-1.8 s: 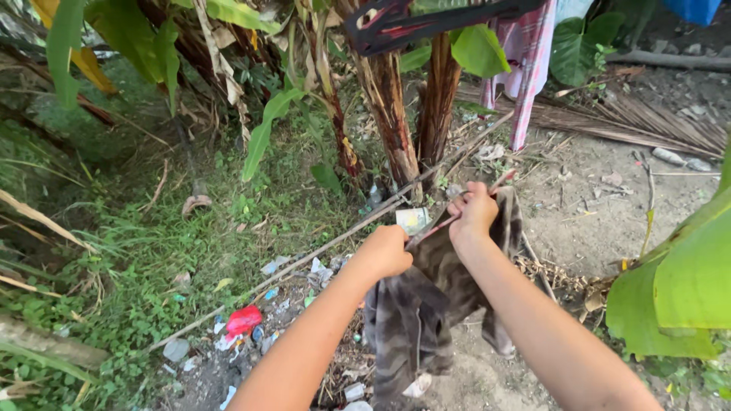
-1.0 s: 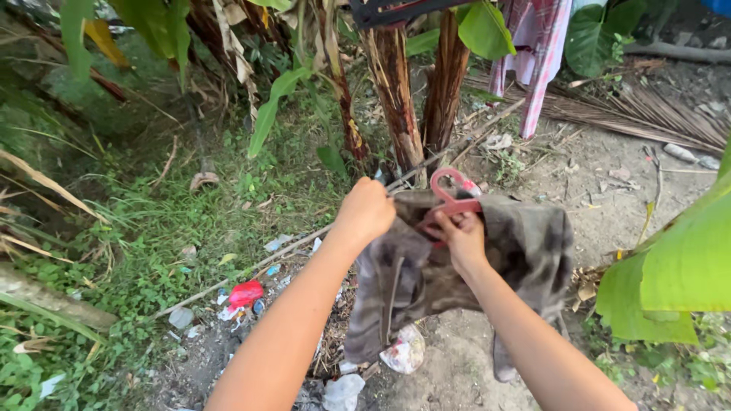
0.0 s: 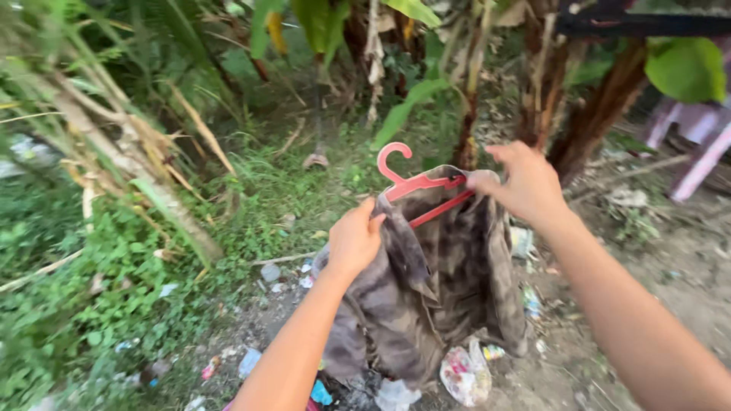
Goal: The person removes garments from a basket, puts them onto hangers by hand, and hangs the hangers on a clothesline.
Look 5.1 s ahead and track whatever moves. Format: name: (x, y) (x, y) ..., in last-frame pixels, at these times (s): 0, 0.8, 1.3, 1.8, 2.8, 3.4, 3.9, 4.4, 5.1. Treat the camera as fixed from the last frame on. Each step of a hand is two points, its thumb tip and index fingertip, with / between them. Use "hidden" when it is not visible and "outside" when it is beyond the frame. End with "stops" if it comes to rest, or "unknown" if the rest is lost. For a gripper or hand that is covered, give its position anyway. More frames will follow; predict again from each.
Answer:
brown camouflage jacket: (423, 285) (236, 370) outside outside outside outside stops
red plastic hanger: (417, 186) (175, 260) outside outside outside outside hidden hidden hidden
left hand: (383, 216)/(373, 211) (134, 316)/(116, 299) outside unknown
right hand: (472, 183)/(485, 155) (249, 244)/(249, 218) outside outside outside outside (261, 410)/(215, 371) outside/(306, 395) outside

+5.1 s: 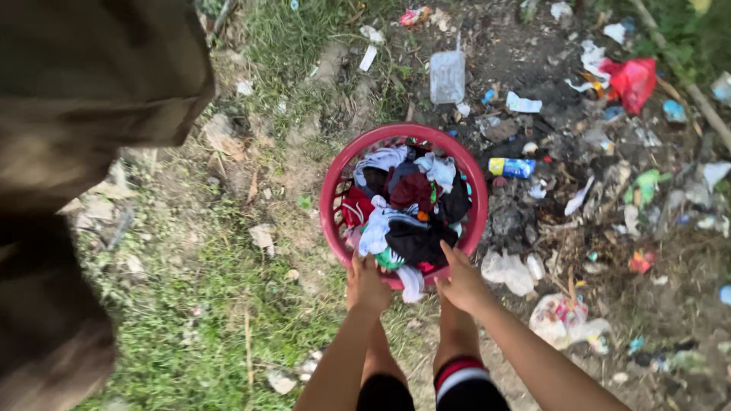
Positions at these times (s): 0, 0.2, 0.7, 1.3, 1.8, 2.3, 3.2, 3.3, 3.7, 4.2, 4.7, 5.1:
black shorts: hidden hidden hidden (401, 149) (401, 149) (401, 149) (395, 156) (394, 152) (413, 161) (415, 163) (431, 164) (544, 294)
light blue garment: (383, 160) (383, 160) (382, 158) (408, 206) (413, 202) (395, 210) (378, 214) (378, 208) (381, 205) (372, 206) (388, 222) (414, 247)
slate blue garment: (402, 175) (402, 175) (402, 175) (402, 175) (364, 156) (361, 165) (400, 213) (405, 206) (404, 197) (428, 208) stops
left hand: (384, 287)/(368, 253) (389, 261)/(369, 239) (405, 218)/(385, 204) (399, 208)/(386, 188) (417, 218)/(403, 203) (409, 222)/(387, 207) (398, 240)/(399, 226) (405, 227)/(403, 215) (414, 227)/(404, 206) (395, 248)/(396, 213) (383, 176)/(388, 175) (574, 226)/(561, 196)
right hand: (439, 280)/(448, 242) (437, 251)/(439, 216) (396, 174)/(391, 151) (441, 243)/(438, 237) (376, 170)/(375, 166) (387, 187)/(382, 180) (397, 169)/(401, 172) (397, 164)/(384, 161) (423, 186)/(421, 181) (439, 191)/(434, 175) (487, 209)/(469, 183) (610, 303)/(631, 277)

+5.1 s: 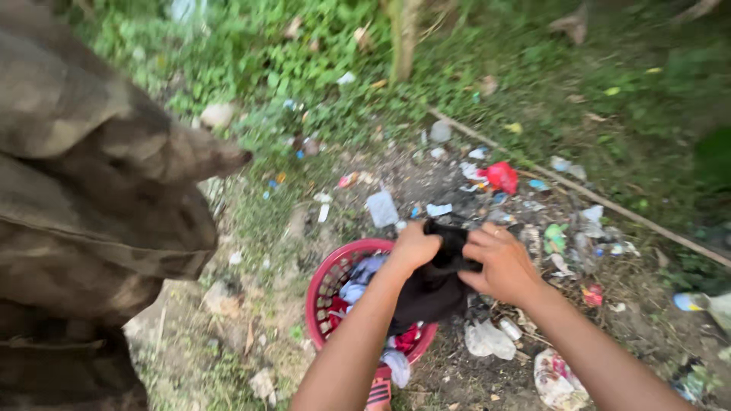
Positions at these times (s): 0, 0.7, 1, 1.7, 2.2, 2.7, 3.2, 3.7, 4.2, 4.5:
black shorts: (434, 280) (687, 292) outside outside outside outside outside outside (707, 376) (615, 343)
black plastic hanger: hidden hidden hidden hidden hidden hidden outside outside outside (726, 269)
left hand: (438, 239)/(430, 228) (668, 215)/(661, 188) outside outside outside outside outside outside outside (729, 316)/(633, 241)
right hand: (468, 270)/(469, 250) outside outside unknown

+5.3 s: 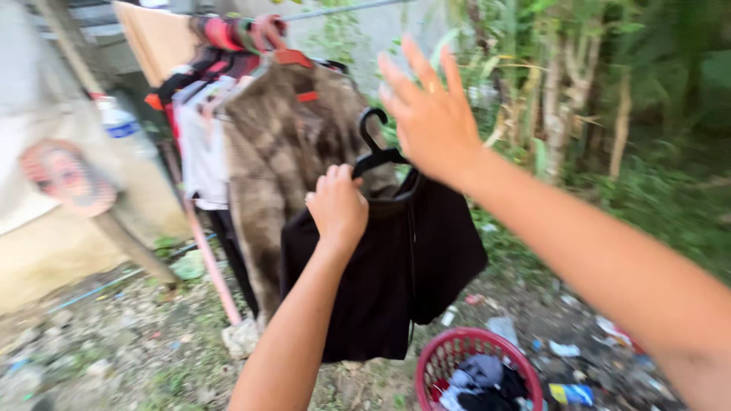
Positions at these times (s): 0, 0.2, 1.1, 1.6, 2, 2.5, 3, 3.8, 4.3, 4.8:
black shorts: (383, 263) (337, 243) (335, 176) (299, 163) (299, 163) (299, 163) hidden hidden hidden hidden
black plastic hanger: (380, 156) (326, 127) (290, 83) (288, 63) hidden hidden hidden hidden hidden hidden
slate blue garment: (477, 371) (477, 371) (477, 371) (477, 371) (477, 371) (477, 371) (477, 371) (477, 371) (477, 371) (491, 377)
left hand: (356, 180)/(350, 175) (304, 153)/(297, 149) (286, 94)/(281, 91) (389, 139)/(383, 113) (486, 281)/(473, 256) outside/(479, 376) outside outside outside outside/(457, 395)
right hand: (404, 119)/(394, 97) (402, 49)/outside (399, 71)/(380, 37) (422, 100)/(394, 55) (580, 376)/(560, 327) outside outside outside/(455, 405) outside (483, 408)/(471, 399)

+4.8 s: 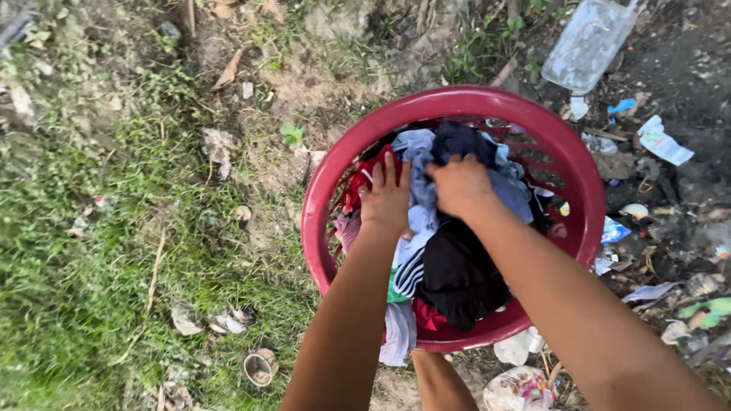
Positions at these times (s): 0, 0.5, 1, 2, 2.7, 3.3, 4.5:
gray camouflage pants: hidden hidden hidden hidden hidden (426, 244) outside
slate blue garment: (503, 192) (541, 268) hidden hidden (528, 242) (528, 242) hidden
red drawstring garment: (365, 183) (361, 214) (368, 224) (403, 260) (403, 260) hidden hidden
left hand: (408, 239)/(404, 158) (398, 227)/(390, 216) (405, 260)/(407, 236) (416, 221)/(422, 199) (403, 234)/(400, 199) (402, 276)/(378, 239) outside
right hand: (444, 194)/(430, 165) (473, 286)/(454, 246) (410, 161)/(410, 154) (417, 150)/(415, 143) (383, 155)/(384, 156) (467, 325)/(463, 337) outside

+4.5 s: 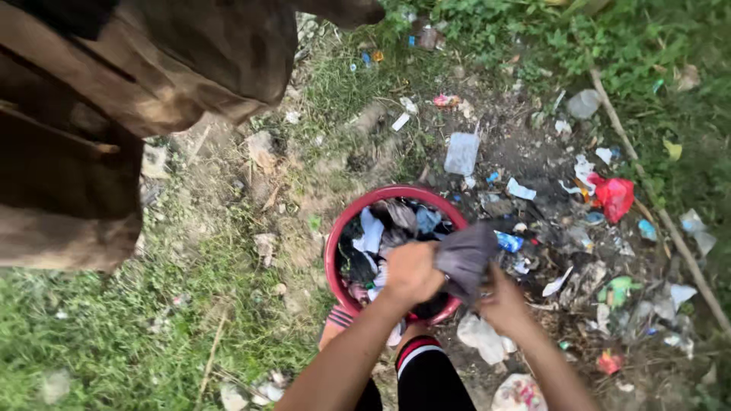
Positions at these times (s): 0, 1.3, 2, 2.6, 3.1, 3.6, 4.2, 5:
gray camouflage pants: (463, 260) (513, 303) (541, 332) outside outside outside outside outside
left hand: (436, 271)/(437, 251) (472, 382)/(487, 345) (588, 345)/(568, 331) (555, 348)/(590, 338) outside unknown
right hand: (475, 292)/(475, 276) (601, 402)/(641, 373) (471, 366)/(512, 342) outside unknown

